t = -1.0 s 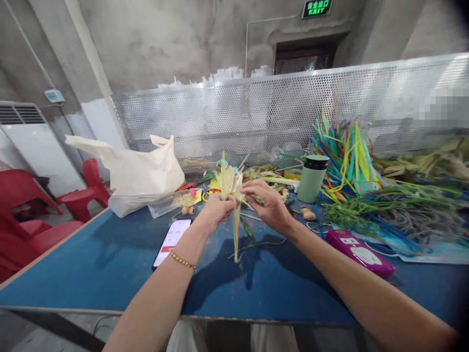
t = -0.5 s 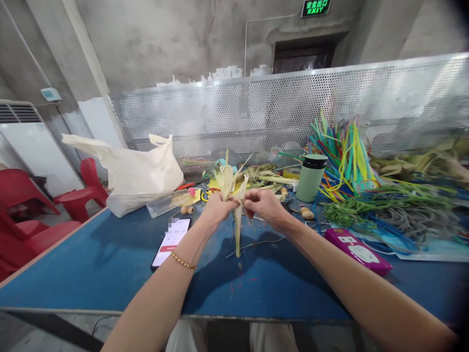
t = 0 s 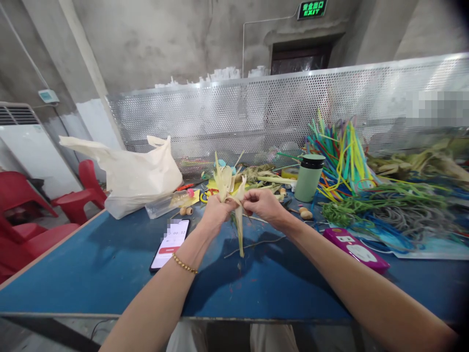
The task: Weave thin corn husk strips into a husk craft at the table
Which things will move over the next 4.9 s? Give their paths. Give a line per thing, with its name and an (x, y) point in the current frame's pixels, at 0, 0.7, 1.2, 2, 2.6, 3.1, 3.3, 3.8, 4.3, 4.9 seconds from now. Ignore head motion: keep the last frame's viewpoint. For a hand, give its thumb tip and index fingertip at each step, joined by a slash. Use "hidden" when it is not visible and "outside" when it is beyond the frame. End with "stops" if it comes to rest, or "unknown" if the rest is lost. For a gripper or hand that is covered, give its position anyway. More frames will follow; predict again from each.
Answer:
pale corn husk bundle: (237, 200) (237, 201) (237, 201) (230, 195) (195, 185) (213, 196) (226, 195) (209, 187) (218, 190) (237, 202)
thin corn husk strip: hidden hidden hidden hidden (285, 185) (283, 185) (272, 196) (260, 187) (244, 193) hidden
left hand: (244, 204)/(228, 206) (243, 206)/(229, 207) (243, 201)/(230, 205) (228, 199)/(226, 202) (206, 195)/(205, 195) (219, 195)/(210, 198) (233, 200)/(218, 201) (223, 184)/(220, 192) (232, 191)/(220, 200) (243, 215)/(232, 214)
right hand: (245, 207)/(245, 208) (240, 206)/(246, 208) (242, 205)/(244, 205) (238, 191)/(240, 196) (277, 167)/(283, 181) (277, 171)/(275, 172) (267, 182)/(264, 184) (258, 184)/(263, 190) (242, 193)/(242, 194) (238, 204)/(241, 209)

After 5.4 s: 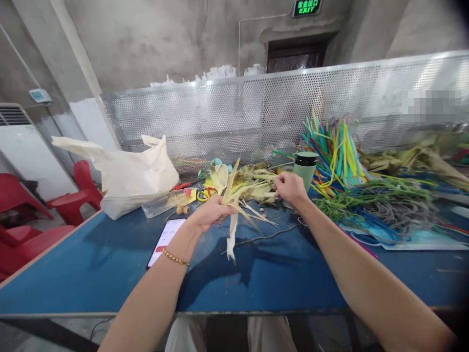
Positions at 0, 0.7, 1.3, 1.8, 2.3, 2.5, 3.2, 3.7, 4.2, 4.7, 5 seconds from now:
pale corn husk bundle: (231, 200) (234, 200) (232, 199) (232, 199) (229, 198) (230, 198) (231, 194) (224, 191) (210, 186) (218, 193) (202, 190)
thin corn husk strip: hidden hidden hidden hidden hidden hidden hidden (250, 202) (282, 187) (263, 187) (257, 186)
left hand: (239, 212)/(224, 211) (237, 206)/(229, 209) (233, 205)/(225, 208) (231, 208)/(225, 209) (233, 206)/(226, 206) (235, 205)/(225, 206) (235, 202)/(224, 202) (234, 201)/(226, 200) (221, 191)/(215, 189) (224, 195)/(213, 197) (211, 192)/(202, 192)
right hand: (274, 180)/(271, 186) (234, 200)/(238, 205) (238, 208)/(238, 208) (236, 210)/(238, 209) (234, 209)/(236, 210) (236, 204)/(238, 205) (240, 193)/(239, 200) (250, 189)/(249, 192) (274, 178)/(275, 180) (261, 179)/(256, 177) (256, 179)/(249, 178)

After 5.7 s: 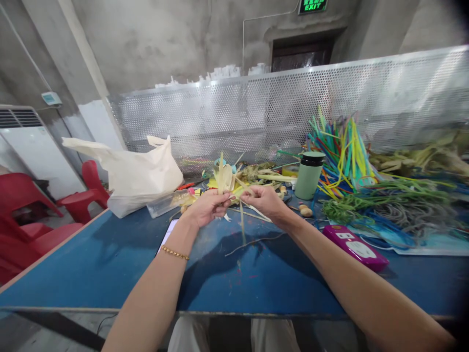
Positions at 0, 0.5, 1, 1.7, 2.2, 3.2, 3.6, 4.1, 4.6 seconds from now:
pale corn husk bundle: (229, 192) (232, 190) (233, 195) (242, 200) (242, 195) (254, 192) (244, 207) (241, 211) (248, 194)
thin corn husk strip: (242, 207) (266, 179) (278, 181) hidden hidden hidden hidden hidden hidden
left hand: (235, 197)/(231, 201) (240, 204)/(241, 208) (239, 198)/(248, 201) (248, 202)/(258, 207) (251, 205)/(247, 212) (251, 203)/(248, 217) (244, 211)/(236, 223) (242, 215)/(233, 226) (253, 203)/(258, 208)
right hand: (239, 198)/(244, 201) (252, 183)/(254, 192) (272, 169)/(265, 174) (241, 190)/(243, 208) (241, 191)/(229, 200) (296, 153)/(285, 157) (254, 207)/(252, 212) (252, 209)/(255, 217) (261, 189)/(258, 197)

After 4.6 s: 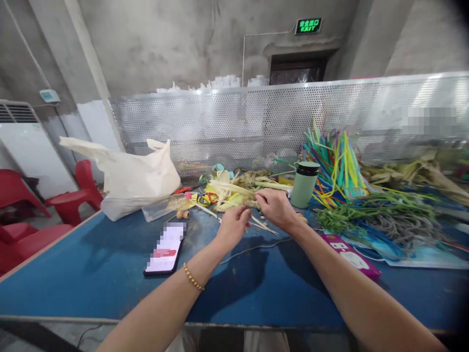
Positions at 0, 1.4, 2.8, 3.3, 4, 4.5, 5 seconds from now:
pale corn husk bundle: (245, 200) (245, 194) (234, 200) (232, 198) (234, 203) (246, 207) (240, 205)
thin green string: hidden hidden (365, 229) (342, 209) (306, 201) (260, 212) (256, 209)
left hand: (250, 210)/(255, 215) (248, 212)/(245, 216) (239, 210)/(235, 214) (238, 210)/(235, 211) (240, 211)/(237, 214) (249, 210)/(249, 211) (243, 207)/(242, 208)
right hand: (258, 196)/(255, 204) (240, 203)/(246, 213) (370, 226)/(371, 228) (347, 204)/(350, 209) (302, 190)/(307, 193) (260, 209)/(264, 213) (260, 211)/(265, 219)

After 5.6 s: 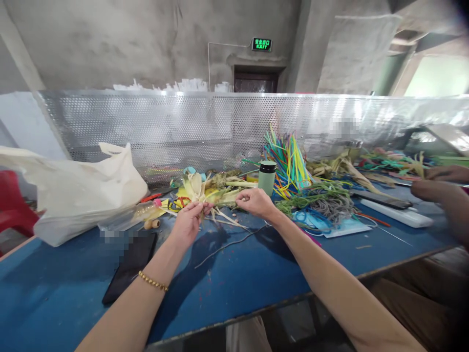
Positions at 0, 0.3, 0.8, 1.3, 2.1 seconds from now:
pale corn husk bundle: (207, 202) (215, 206) (216, 208) (210, 210) (211, 211)
thin green string: (226, 204) (224, 209) (226, 211) (237, 210) (217, 214)
left hand: (207, 203)/(205, 205) (217, 209)/(215, 210) (216, 210)/(214, 211) (207, 209)/(208, 210) (213, 213)/(210, 214)
right hand: (238, 201)/(237, 204) (231, 210)/(229, 212) (234, 210)/(232, 212) (262, 210)/(257, 204) (221, 211)/(223, 216)

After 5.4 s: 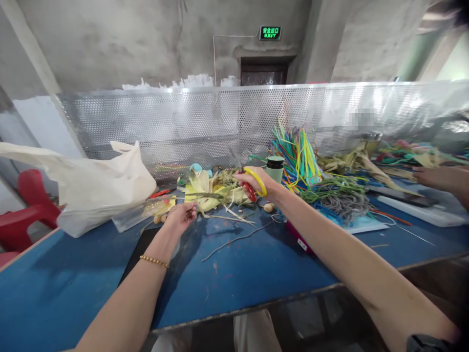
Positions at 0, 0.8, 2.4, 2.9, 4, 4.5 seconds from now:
pale corn husk bundle: (192, 203) (202, 211) (205, 203) (202, 201) (206, 205) (209, 203)
scissors with red and yellow handles: (249, 181) (202, 202) hidden (236, 227) (238, 226) (252, 209)
left hand: (196, 203)/(193, 202) (214, 221)/(215, 228) (209, 206)/(206, 211) (203, 199)/(199, 202) (204, 201)/(202, 203) (205, 203)/(204, 205)
right hand: (232, 175)/(235, 177) (196, 212)/(196, 209) unknown

